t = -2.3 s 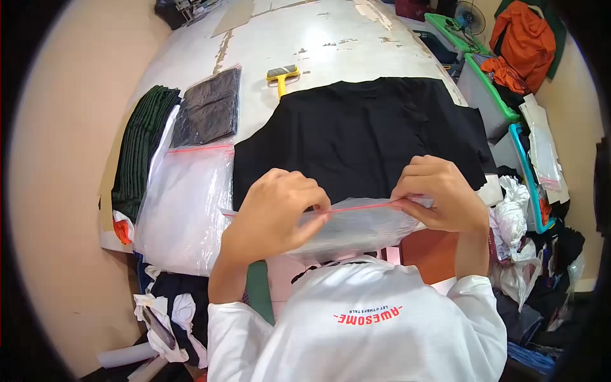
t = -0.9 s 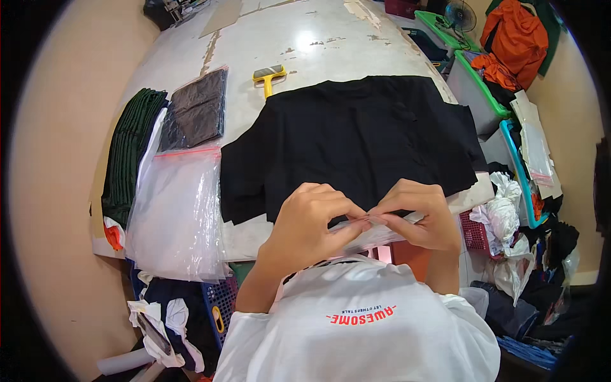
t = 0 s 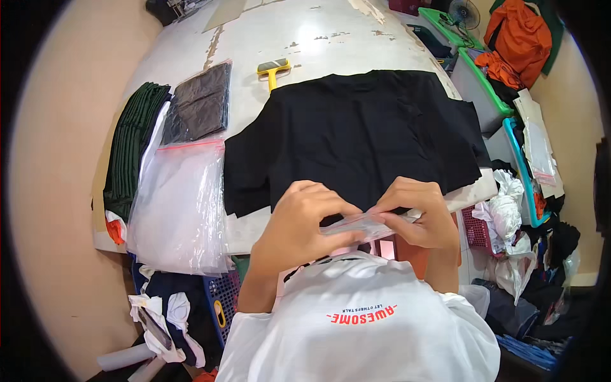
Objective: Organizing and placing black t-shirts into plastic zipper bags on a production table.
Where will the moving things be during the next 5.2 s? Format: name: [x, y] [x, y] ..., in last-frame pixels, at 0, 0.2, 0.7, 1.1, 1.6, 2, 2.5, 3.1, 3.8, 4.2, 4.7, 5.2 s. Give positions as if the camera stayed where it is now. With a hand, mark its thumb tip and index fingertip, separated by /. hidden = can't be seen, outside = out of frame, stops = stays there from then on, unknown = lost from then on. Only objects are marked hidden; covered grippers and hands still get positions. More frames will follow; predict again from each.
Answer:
clear plastic zipper bag: [363, 232] [357, 233] [356, 231] [356, 228] [357, 222] [359, 223] [359, 220] [358, 216] [329, 214] [293, 220] [280, 217] [328, 175]
left hand: [357, 230]/[355, 219] [345, 226]/[340, 219] [348, 223]/[343, 213] [339, 223]/[338, 219] [347, 226]/[342, 210] [340, 222]/[335, 214] [319, 218]/[316, 213] [271, 227]/[268, 209] [244, 208]/[248, 208] [223, 209]/[229, 210] [209, 208]/[217, 210] [236, 197]/[232, 190]
right hand: [380, 219]/[378, 211] [376, 218]/[375, 210] [369, 217]/[365, 207] [368, 219]/[367, 206] [370, 211]/[369, 202] [375, 208]/[381, 200] [393, 198]/[397, 190] [432, 182]/[434, 179] [445, 185]/[426, 169] [402, 176]/[396, 167] [376, 179]/[375, 163] [399, 127]/[400, 122]

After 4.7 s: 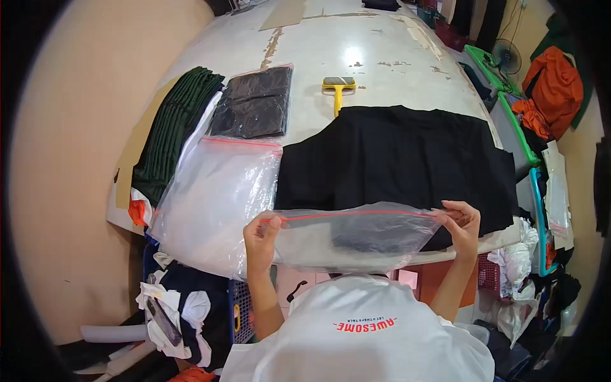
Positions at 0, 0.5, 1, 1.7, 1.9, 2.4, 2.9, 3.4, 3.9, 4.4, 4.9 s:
clear plastic zipper bag: [353, 239] [384, 203] [393, 200] [396, 194] [382, 198] [306, 201] [225, 209] [210, 215] [207, 211] [203, 207] hidden
left hand: [279, 217]/[284, 220] [299, 210]/[292, 201] [325, 260]/[321, 253] [336, 255]/[334, 255] [317, 250]/[315, 250] [228, 218]/[228, 221] [171, 216]/[172, 217] [153, 222]/[155, 223] [160, 219]/[160, 221] [220, 237]/[189, 218] [234, 254]/[232, 246]
right hand: [440, 217]/[442, 202] [457, 171]/[456, 166] [449, 147]/[449, 143] [453, 189]/[453, 183] [440, 186]/[440, 181] [382, 179]/[386, 172] [308, 174]/[316, 166] [260, 190]/[267, 184] [251, 169]/[253, 156] [222, 214]/[217, 200] [244, 190]/[243, 168]

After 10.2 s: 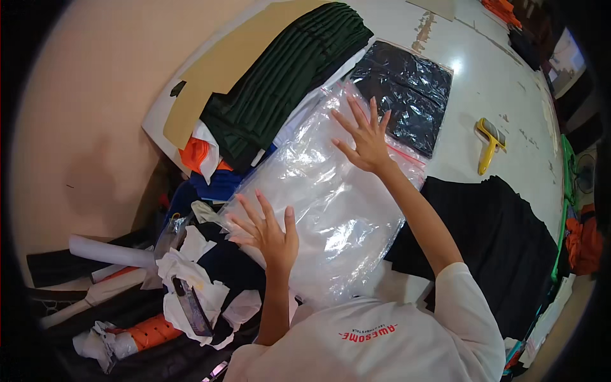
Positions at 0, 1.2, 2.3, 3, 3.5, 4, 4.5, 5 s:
right hand: [335, 142]/[335, 114] [336, 133]/[334, 114] [347, 287]/[344, 259] [355, 301]/[352, 276] [510, 291]/[520, 275] [488, 301]/[500, 286] [522, 295]/[527, 293] [528, 294]/[536, 283]

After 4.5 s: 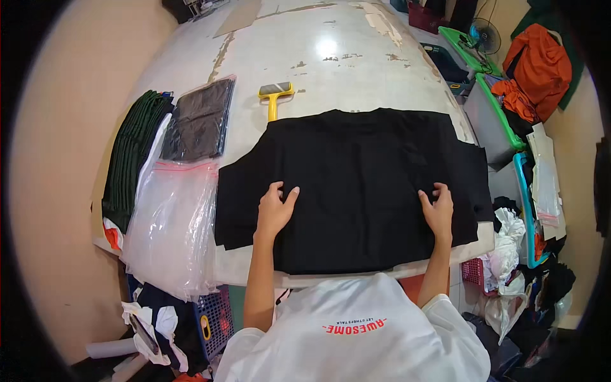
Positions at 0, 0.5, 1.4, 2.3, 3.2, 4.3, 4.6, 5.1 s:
black t-shirt: [358, 189] [358, 189] [351, 187] [351, 197] [354, 192] [356, 203] [350, 207] [346, 233]
left hand: [297, 188]/[280, 183] [295, 189]/[289, 189] [319, 279]/[316, 274] [321, 164]/[302, 151] [296, 151]/[292, 143] [317, 130]/[314, 128] [306, 141]/[304, 137] [277, 218]/[280, 212]
right hand: [423, 193]/[437, 185] [418, 187]/[425, 167] [357, 135]/[353, 121] [385, 168]/[382, 146] [425, 127]/[432, 117] [409, 149]/[414, 147] [417, 168]/[420, 165] [414, 251]/[422, 251]

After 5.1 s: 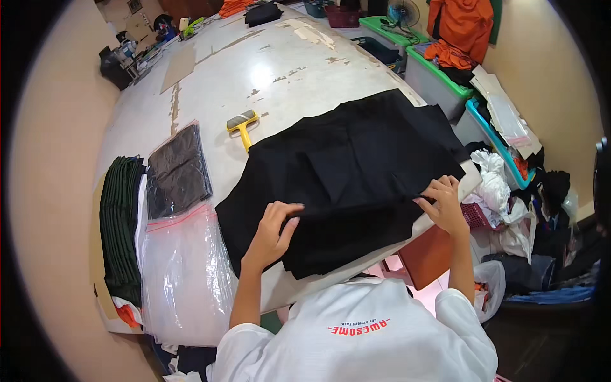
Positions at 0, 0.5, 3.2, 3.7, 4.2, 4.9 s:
black t-shirt: [353, 220] [358, 301] [296, 38] [339, 68] [475, 223] [362, 196]
left hand: [296, 219]/[297, 213] [260, 345]/[270, 333] unknown
right hand: [420, 200]/[426, 197] [515, 303]/[498, 291] unknown

